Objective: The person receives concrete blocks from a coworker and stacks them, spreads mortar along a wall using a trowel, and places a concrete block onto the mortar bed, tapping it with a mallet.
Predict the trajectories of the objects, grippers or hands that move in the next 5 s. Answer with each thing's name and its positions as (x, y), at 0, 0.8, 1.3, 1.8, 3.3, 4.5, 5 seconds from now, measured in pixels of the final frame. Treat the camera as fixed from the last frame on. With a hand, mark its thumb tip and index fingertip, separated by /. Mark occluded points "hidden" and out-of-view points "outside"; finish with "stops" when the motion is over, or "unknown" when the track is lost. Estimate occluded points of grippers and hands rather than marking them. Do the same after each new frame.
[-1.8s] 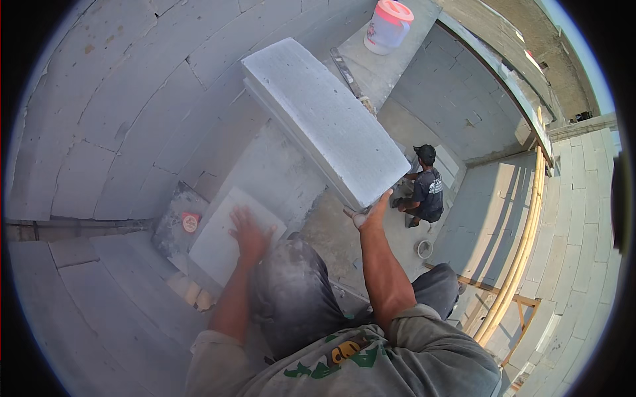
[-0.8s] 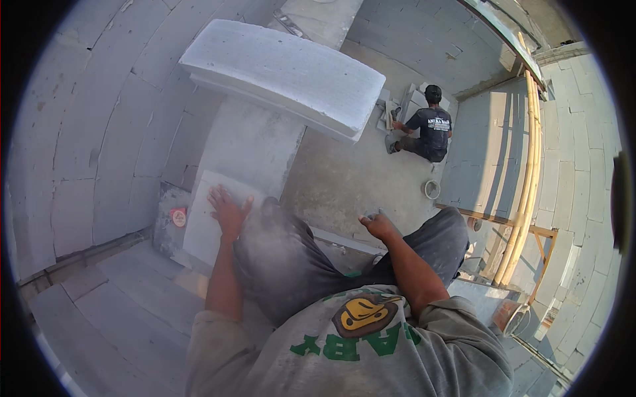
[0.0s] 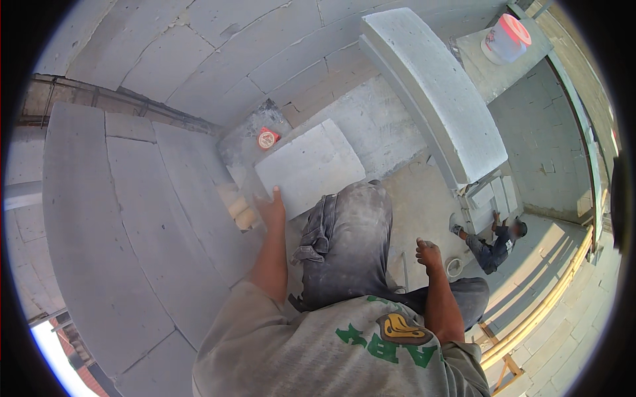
short cut concrete block: (310, 167) (295, 172) (286, 164) (281, 159) (299, 181) stops
left hand: (277, 188)/(255, 193) (268, 191)/(257, 200) (309, 168)/(294, 167) (315, 162)/(315, 168) (399, 204)/(347, 155) (345, 247)/(325, 238) (391, 260)/(370, 254)
right hand: (418, 240)/(416, 246) (353, 202)/(350, 202) (436, 233)/(433, 239) (422, 244)/(422, 250) (481, 375)/(469, 373) (429, 308)/(449, 303) (439, 271)/(457, 273)

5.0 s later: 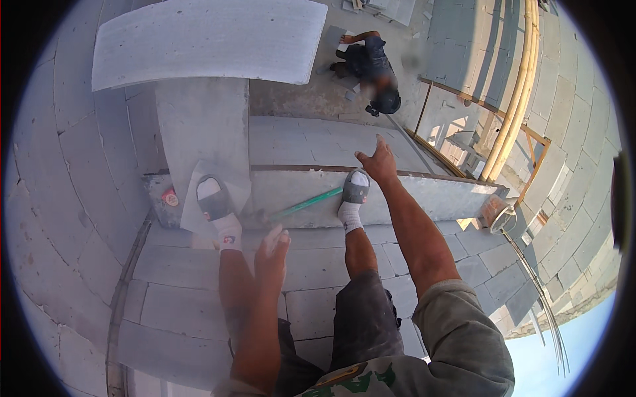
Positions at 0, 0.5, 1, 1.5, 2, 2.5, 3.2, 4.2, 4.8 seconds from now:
long grey concrete block: hidden hidden hidden (311, 90) (325, 96) (385, 182) (316, 208) (207, 132) (205, 118)
left hand: (285, 237)/(279, 228) (284, 231)/(280, 222) (286, 231)/(281, 225) (283, 238)/(276, 231) (269, 244)/(270, 236) (316, 224)/(318, 230) (286, 226)/(305, 207) (191, 155)/(199, 152) (215, 157)/(216, 157)
right hand: (358, 154)/(381, 135) (318, 145)/(341, 131) (315, 147)/(344, 133) (306, 143)/(340, 128) (317, 118)/(353, 119) (421, 222)/(451, 207) (434, 288)/(452, 225) (272, 125)/(285, 121) (329, 147)/(373, 139)

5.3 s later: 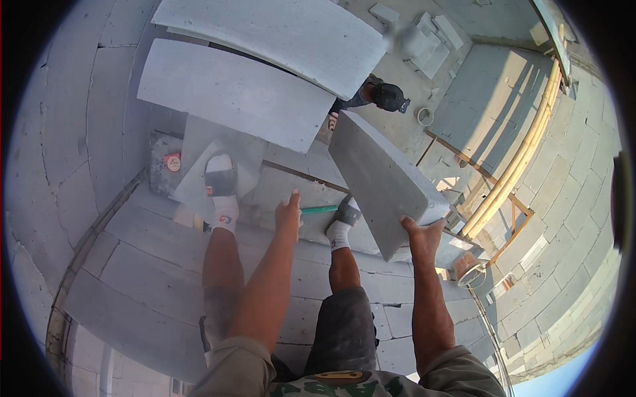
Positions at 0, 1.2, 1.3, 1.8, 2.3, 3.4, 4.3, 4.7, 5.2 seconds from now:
long grey concrete block: (386, 184) (230, 100) (223, 98) (232, 91) stops
left hand: (297, 189)/(292, 199) (166, 106)/(179, 110) (183, 121)/(193, 127) (216, 177)/(218, 177) (265, 210)/(261, 202) (327, 251)/(294, 211) (412, 289)/(373, 237) (365, 275)/(331, 230) (196, 359)/(179, 338)
right hand: (406, 218)/(430, 213) (317, 116)/(316, 109) (313, 110)/(315, 107) (317, 119)/(322, 122) (371, 253)/(378, 246) (441, 348)/(439, 348) (393, 368)/(391, 361) (388, 372)/(388, 363) (403, 356)/(403, 356)

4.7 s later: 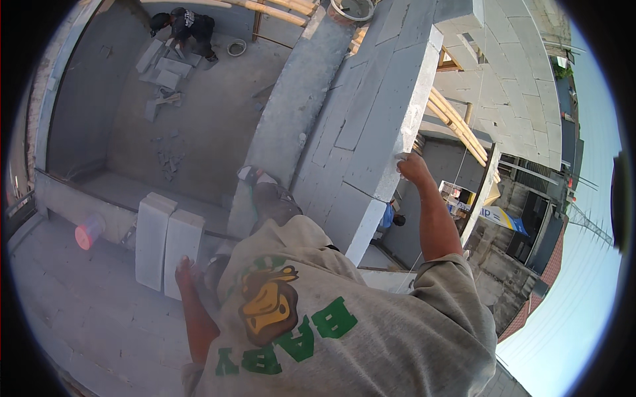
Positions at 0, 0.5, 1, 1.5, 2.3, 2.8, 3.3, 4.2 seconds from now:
left hand: (184, 256)/(184, 257) (225, 320)/(228, 320) (318, 305)/(326, 309) (243, 305)/(244, 303) (210, 259)/(216, 254) (206, 253)/(212, 250) (209, 250)/(215, 247) (220, 238)/(237, 230)
right hand: (403, 166)/(395, 159) (388, 138)/(389, 137) (274, 123)/(269, 117) (236, 187)/(233, 174) (217, 202)/(214, 192) (211, 197)/(207, 181) (212, 200)/(206, 177) (185, 201)/(178, 181)

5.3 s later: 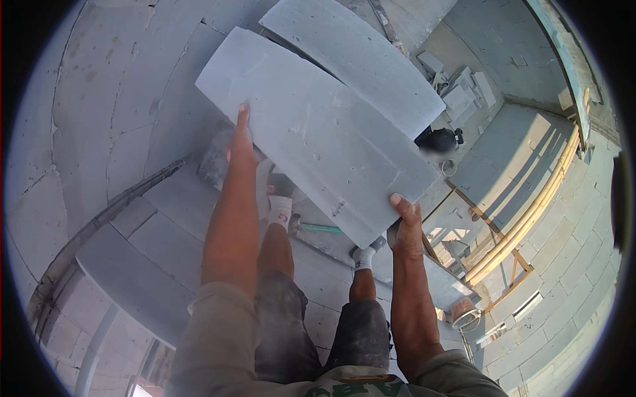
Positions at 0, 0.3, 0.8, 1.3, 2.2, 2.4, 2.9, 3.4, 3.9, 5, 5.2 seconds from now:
long grey concrete block: (318, 134) (309, 120) stops
long grey concrete block: hidden hidden (433, 175) (433, 175) (425, 200) (453, 239) (500, 276) (513, 218) (371, 58) (353, 70) (353, 70)
left hand: (243, 104)/(260, 106) (272, 132)/(271, 137) (301, 179)/(294, 178) (345, 233)/(335, 229) (353, 245)/(343, 241) (372, 251)/(362, 257) (459, 263)/(462, 260) (463, 203)/(471, 196) (316, 58)/(316, 74) (287, 222)/(281, 210) (316, 245)/(311, 225)
right hand: (397, 200)/(397, 178) (396, 167)/(388, 168) (392, 197)/(400, 198) (412, 242)/(443, 229) (424, 232)/(444, 226) (457, 269)/(479, 264) (516, 368)/(529, 341) (550, 362)/(576, 313) (457, 109)/(451, 100) (387, 232)/(394, 231) (398, 268)/(402, 268)

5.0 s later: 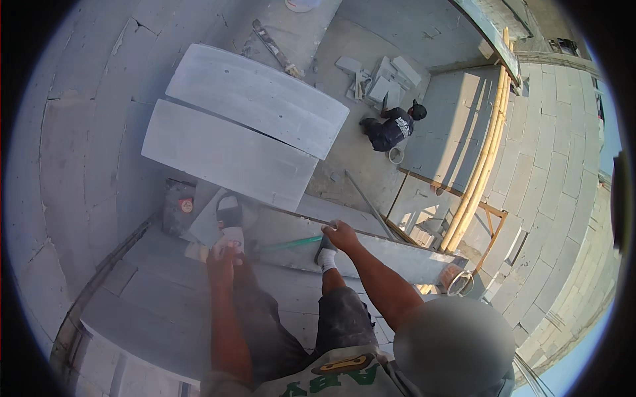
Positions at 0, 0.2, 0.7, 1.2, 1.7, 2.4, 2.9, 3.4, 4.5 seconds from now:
long grey concrete block: hidden hidden hidden hidden hidden (351, 141) (340, 156) (328, 185) (390, 283)
left hand: (230, 243)/(225, 236) (260, 256)/(252, 241) (324, 266)/(319, 253) (311, 248)/(306, 242) (308, 249)/(302, 243) (307, 253)/(300, 247) (307, 252)/(300, 251) (306, 251)/(302, 250) (332, 277)/(331, 267)
right hand: (322, 228)/(331, 226) (345, 256)/(353, 255) (373, 266)/(377, 265) (358, 259)/(363, 256) (350, 212)/(359, 208) (346, 194)/(368, 192) (337, 167)/(364, 186) (327, 188)/(349, 190) (494, 311)/(479, 294)

